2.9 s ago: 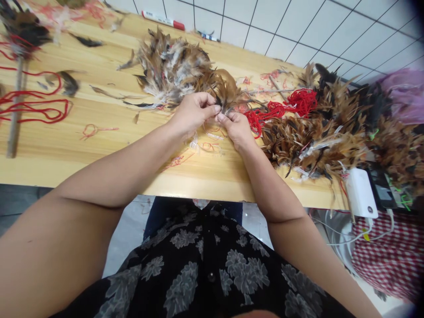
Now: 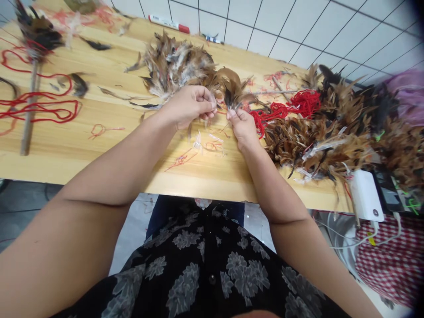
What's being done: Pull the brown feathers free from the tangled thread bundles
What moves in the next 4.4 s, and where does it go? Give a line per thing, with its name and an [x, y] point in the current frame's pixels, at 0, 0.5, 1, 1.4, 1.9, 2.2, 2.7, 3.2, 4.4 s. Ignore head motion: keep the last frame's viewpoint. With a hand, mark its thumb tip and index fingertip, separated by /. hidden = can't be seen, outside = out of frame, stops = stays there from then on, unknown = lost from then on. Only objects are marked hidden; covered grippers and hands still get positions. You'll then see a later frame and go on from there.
brown feather bundle with tangled thread: [231, 92] [223, 95] [224, 96] [219, 97] [208, 86] [210, 87] stops
right hand: [220, 102]/[226, 119] [210, 106]/[220, 122] [208, 107]/[221, 123] [205, 111]/[219, 126] [209, 110]/[217, 119] [208, 109]/[217, 119] [208, 105]/[219, 118] [206, 102]/[220, 118] [206, 106]/[220, 119]

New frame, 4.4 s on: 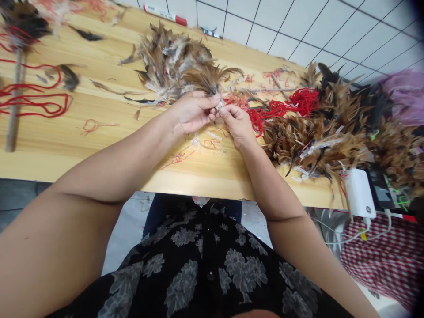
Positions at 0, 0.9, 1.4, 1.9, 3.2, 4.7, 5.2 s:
brown feather bundle with tangled thread: [211, 84] [212, 85] [213, 85] [212, 88] [207, 87] [233, 84] [224, 91]
left hand: [226, 96]/[216, 101] [229, 99]/[216, 104] [225, 99]/[217, 106] [228, 110]/[214, 102] [226, 113]/[213, 103] [214, 110]/[211, 106] [219, 109]/[212, 109]
right hand: [205, 102]/[218, 116] [204, 103]/[220, 114] [206, 98]/[221, 115] [208, 108]/[216, 117] [204, 104]/[213, 119] [222, 97]/[228, 114] [218, 106]/[219, 118]

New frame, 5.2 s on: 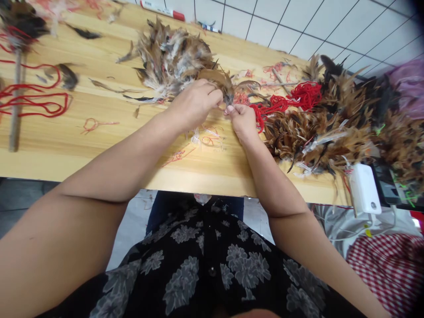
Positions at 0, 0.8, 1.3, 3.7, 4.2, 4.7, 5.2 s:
brown feather bundle with tangled thread: [223, 87] [224, 80] [224, 83] [224, 81] [221, 84] [219, 84] [210, 83]
left hand: [219, 106]/[212, 105] [214, 89]/[208, 92] [226, 104]/[221, 108] [204, 99]/[200, 97] unknown
right hand: [218, 103]/[220, 115] [211, 96]/[225, 112] [215, 100]/[225, 114] [217, 93]/[221, 114] [210, 95]/[213, 113] [212, 101]/[217, 117] [205, 102]/[213, 118]

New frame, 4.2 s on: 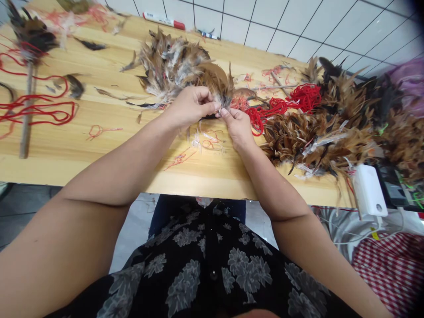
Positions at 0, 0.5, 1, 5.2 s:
brown feather bundle with tangled thread: [221, 88] [219, 88] [209, 88] [231, 87]
right hand: [210, 100]/[213, 116] [212, 105]/[218, 120] [205, 107]/[213, 122] [232, 103]/[225, 113]

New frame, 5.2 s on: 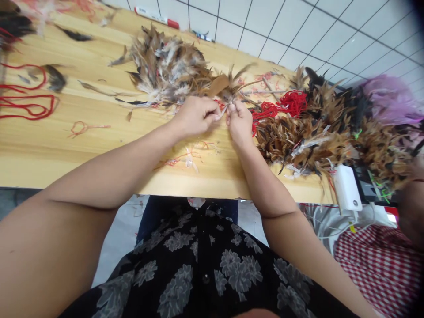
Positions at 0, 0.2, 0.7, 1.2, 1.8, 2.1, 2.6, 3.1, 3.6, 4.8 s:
brown feather bundle with tangled thread: [226, 89] [213, 97] [208, 102] [230, 89] [226, 88] [228, 89] [229, 87] [229, 82] [227, 83] [223, 85]
left hand: [216, 118]/[216, 121] [218, 119]/[219, 125] [218, 105]/[204, 109] [220, 116]/[215, 121] [222, 115]/[216, 110] [223, 106]/[218, 108] [217, 110]/[211, 102] [224, 106]/[214, 100] [221, 112]/[218, 102] [219, 109]/[215, 107]
right hand: [227, 105]/[219, 114] [226, 110]/[219, 113] [209, 105]/[216, 118] [214, 116]/[224, 113] [203, 108]/[218, 115] [208, 112]/[217, 114] [209, 113]/[221, 115] [215, 108]/[224, 114] [214, 112]/[225, 116] [214, 109]/[221, 114]

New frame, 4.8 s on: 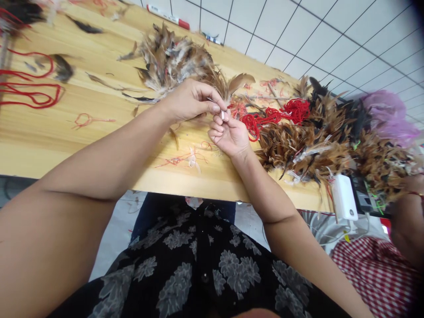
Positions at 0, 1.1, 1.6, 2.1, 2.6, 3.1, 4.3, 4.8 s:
brown feather bundle with tangled thread: [231, 88] [231, 89] [231, 91] [231, 91] [233, 94] [231, 93] [214, 123] [220, 119]
left hand: [225, 111]/[221, 109] [225, 116]/[216, 108] [230, 109]/[219, 105] [221, 115]/[219, 109] [222, 114]/[225, 109] [224, 110]/[223, 109] [218, 123]/[214, 123] [226, 120]/[219, 116]
right hand: [219, 110]/[226, 117] [218, 109]/[226, 118] [217, 111]/[223, 119] [215, 112]/[224, 120] [215, 113]/[223, 121] [214, 114]/[223, 122] [214, 114]/[218, 116] [219, 119]/[214, 117]

